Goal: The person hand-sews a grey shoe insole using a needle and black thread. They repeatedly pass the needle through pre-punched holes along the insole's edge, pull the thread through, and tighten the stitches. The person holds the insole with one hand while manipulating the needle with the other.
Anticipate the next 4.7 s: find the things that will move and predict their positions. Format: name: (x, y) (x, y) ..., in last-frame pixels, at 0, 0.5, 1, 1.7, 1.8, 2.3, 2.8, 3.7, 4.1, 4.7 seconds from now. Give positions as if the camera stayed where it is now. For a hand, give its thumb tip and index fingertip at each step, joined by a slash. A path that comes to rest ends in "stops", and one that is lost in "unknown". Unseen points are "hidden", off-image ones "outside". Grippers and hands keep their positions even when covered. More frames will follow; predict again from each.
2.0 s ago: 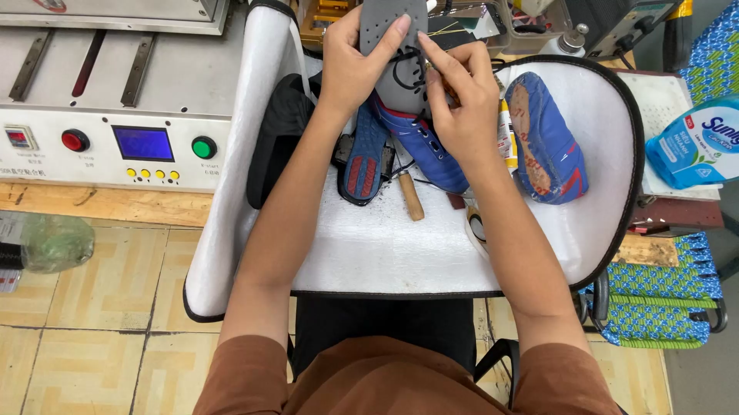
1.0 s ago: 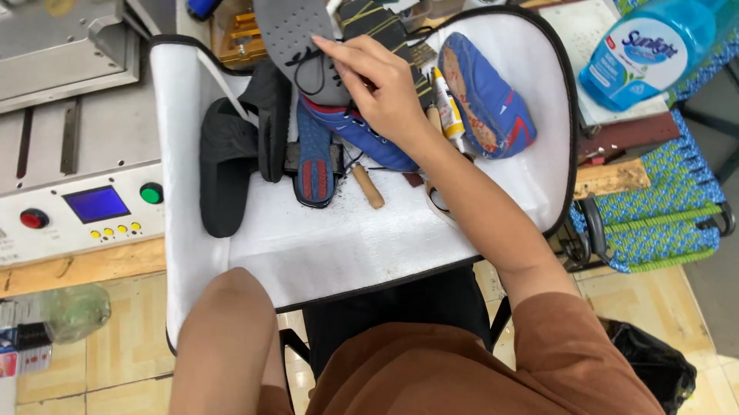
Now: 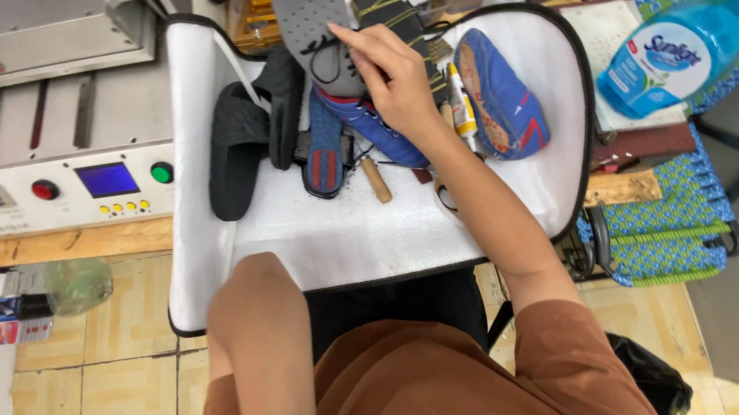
grey perforated insole: (322, 35) (313, 41) (312, 37) (303, 45) stops
black thread: (326, 59) (321, 65) (318, 60) (307, 66) (310, 65) (316, 72) (316, 74) (314, 76) (316, 70) (315, 67)
left hand: (178, 170)/(183, 152) (170, 159)/(172, 131) outside (294, 25)/(299, 24) (291, 27)/(298, 27) (302, 31)/(305, 25) (299, 32)/(303, 26) (302, 32)/(305, 25) (298, 32)/(303, 24) (296, 32)/(299, 24)
right hand: (352, 53)/(332, 30) (350, 57)/(328, 33) (348, 57)/(326, 31) (340, 58)/(316, 42) (343, 58)/(323, 33) (342, 58)/(318, 42) (344, 60)/(321, 36) (341, 59)/(317, 41) (343, 61)/(323, 27) (342, 60)/(327, 21)

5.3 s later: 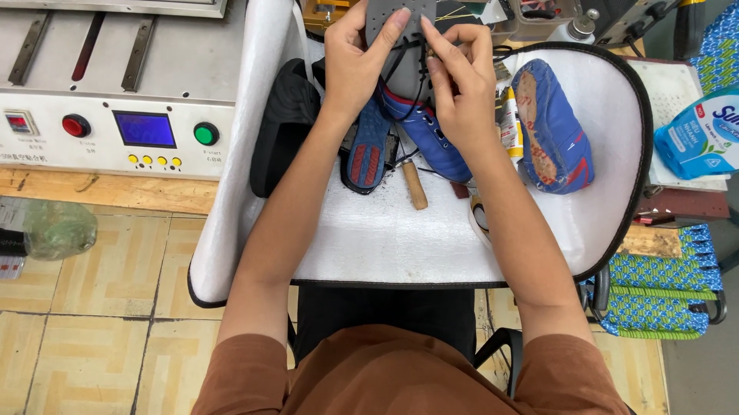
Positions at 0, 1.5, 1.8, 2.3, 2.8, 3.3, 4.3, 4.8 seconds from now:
grey perforated insole: (403, 35) (365, 58) (370, 60) stops
black thread: (406, 58) (394, 85) stops
left hand: (402, 15)/(404, 6) (353, 16)/(347, 48) (361, 21)/(354, 53) (369, 28)/(356, 55) (375, 29)/(357, 56) (369, 26)/(355, 52) (371, 30)/(355, 58) (369, 23)/(359, 57)
right hand: (435, 54)/(426, 20) (412, 73)/(395, 56) (411, 69)/(398, 55) (410, 69)/(397, 57) (417, 70)/(400, 45) (413, 70)/(398, 45) (411, 73)/(398, 48) (415, 74)/(395, 55)

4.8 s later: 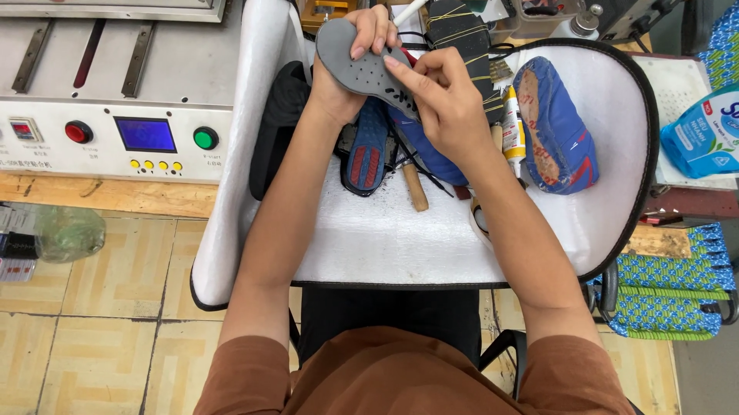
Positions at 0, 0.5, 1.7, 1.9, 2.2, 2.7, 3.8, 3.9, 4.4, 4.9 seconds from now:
black thread: (395, 92) (394, 91) (393, 89) (396, 90) (395, 69) (391, 62) (398, 52) (394, 53) (399, 86) (394, 61)
right hand: (414, 76)/(392, 57) (411, 77)/(394, 48) (410, 78)/(395, 49) (411, 76)/(393, 53) (420, 69)/(404, 47) (413, 76)/(398, 45) (425, 62)/(410, 39) (422, 64)/(412, 34) (416, 72)/(397, 51) (411, 74)/(400, 40)

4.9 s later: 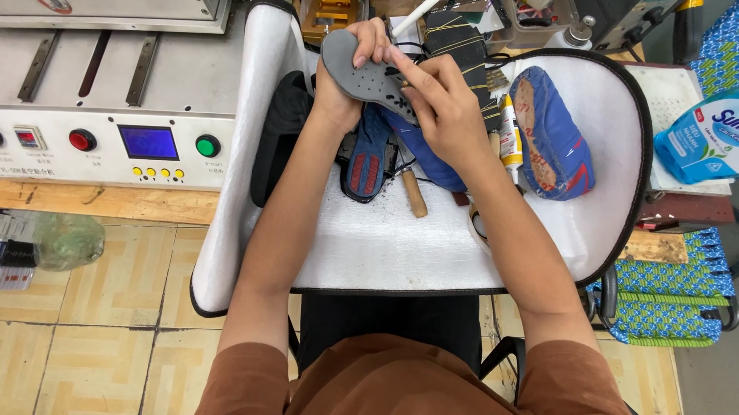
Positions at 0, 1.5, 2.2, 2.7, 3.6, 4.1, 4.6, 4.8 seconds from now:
grey perforated insole: (369, 80) (370, 77) (371, 77) (372, 77) (395, 64) (399, 40) stops
sewing needle awl: (401, 78) hidden hidden hidden hidden (420, 65) (401, 63) (398, 68)
black thread: (394, 73) (392, 73) (394, 73) (397, 62) (438, 77) (394, 54) (393, 65) (393, 70)
left hand: (370, 42)/(360, 69) (370, 42)/(361, 67) (372, 42)/(361, 70) (370, 42)/(362, 69) (392, 56)/(385, 41) (391, 24)/(384, 18) (397, 26)/(372, 45) (396, 28)/(366, 49)
right hand: (410, 85)/(399, 53) (410, 85)/(396, 53) (411, 88)/(398, 54) (416, 82)/(411, 42) (494, 51)/(543, 13) (441, 68)/(428, 43) (421, 78)/(408, 58) (418, 80)/(406, 64)

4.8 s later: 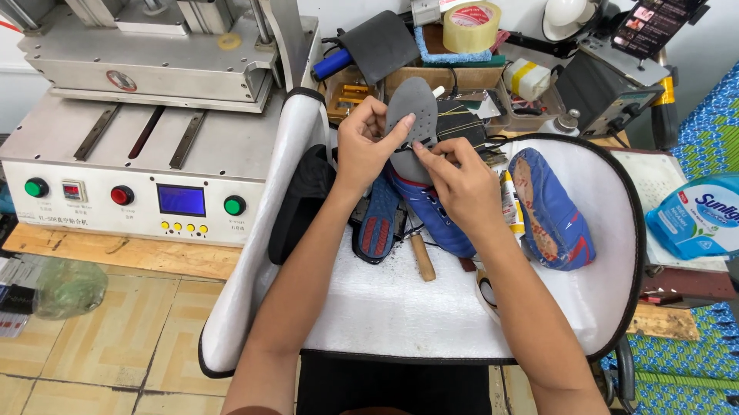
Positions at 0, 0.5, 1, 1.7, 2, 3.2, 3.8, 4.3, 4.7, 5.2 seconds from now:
grey perforated insole: (412, 129) (415, 127) (412, 128) (414, 127) (413, 128) (412, 127) (420, 124) (447, 120) (437, 118) (436, 116)
sewing needle awl: (411, 146) (409, 145) (411, 145) (415, 143) (411, 144) (417, 146) (427, 142) (436, 139) (443, 136) hidden
black thread: (406, 148) (418, 144) (415, 143) (417, 142) (416, 143) (411, 141) (420, 140) (445, 128) (439, 131) (448, 129)
left hand: (411, 117)/(385, 132) (412, 116)/(386, 130) (409, 116)/(383, 131) (410, 116)/(389, 128) (411, 117)/(387, 129) (408, 113)/(390, 126) (416, 112)/(399, 124) (444, 100)/(419, 126) (432, 100)/(417, 130) (428, 97)/(407, 129)
right hand: (428, 157)/(418, 144) (424, 157)/(415, 143) (426, 154)/(418, 142) (432, 152)/(422, 140) (427, 154)/(419, 142) (425, 156)/(419, 133) (429, 155)/(423, 133) (459, 145)/(451, 121) (446, 146)/(448, 114) (453, 150)/(439, 126)

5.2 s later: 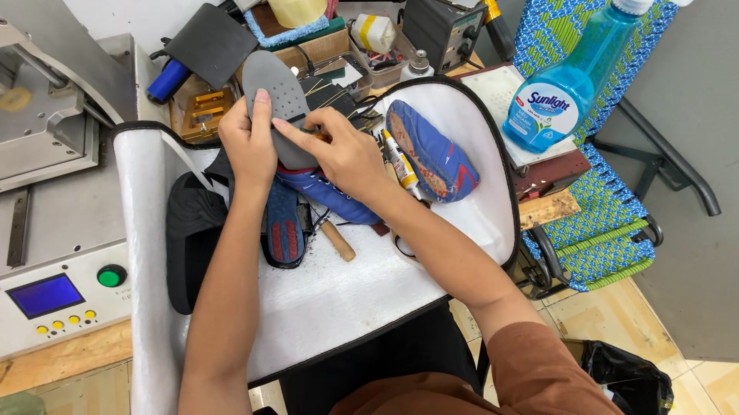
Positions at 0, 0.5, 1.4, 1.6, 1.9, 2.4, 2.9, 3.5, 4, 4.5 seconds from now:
black thread: (293, 120) (273, 126) (282, 119) (282, 122) (280, 117) (283, 129) (284, 129) (294, 133) (289, 135) (285, 149)
right hand: (311, 137)/(280, 121) (296, 138)/(277, 117) (301, 135)/(290, 107) (301, 136)/(285, 117) (308, 127)/(295, 100) (302, 135)/(283, 118) (301, 136)/(282, 118) (297, 138)/(284, 108) (301, 130)/(289, 101) (302, 131)/(282, 116)

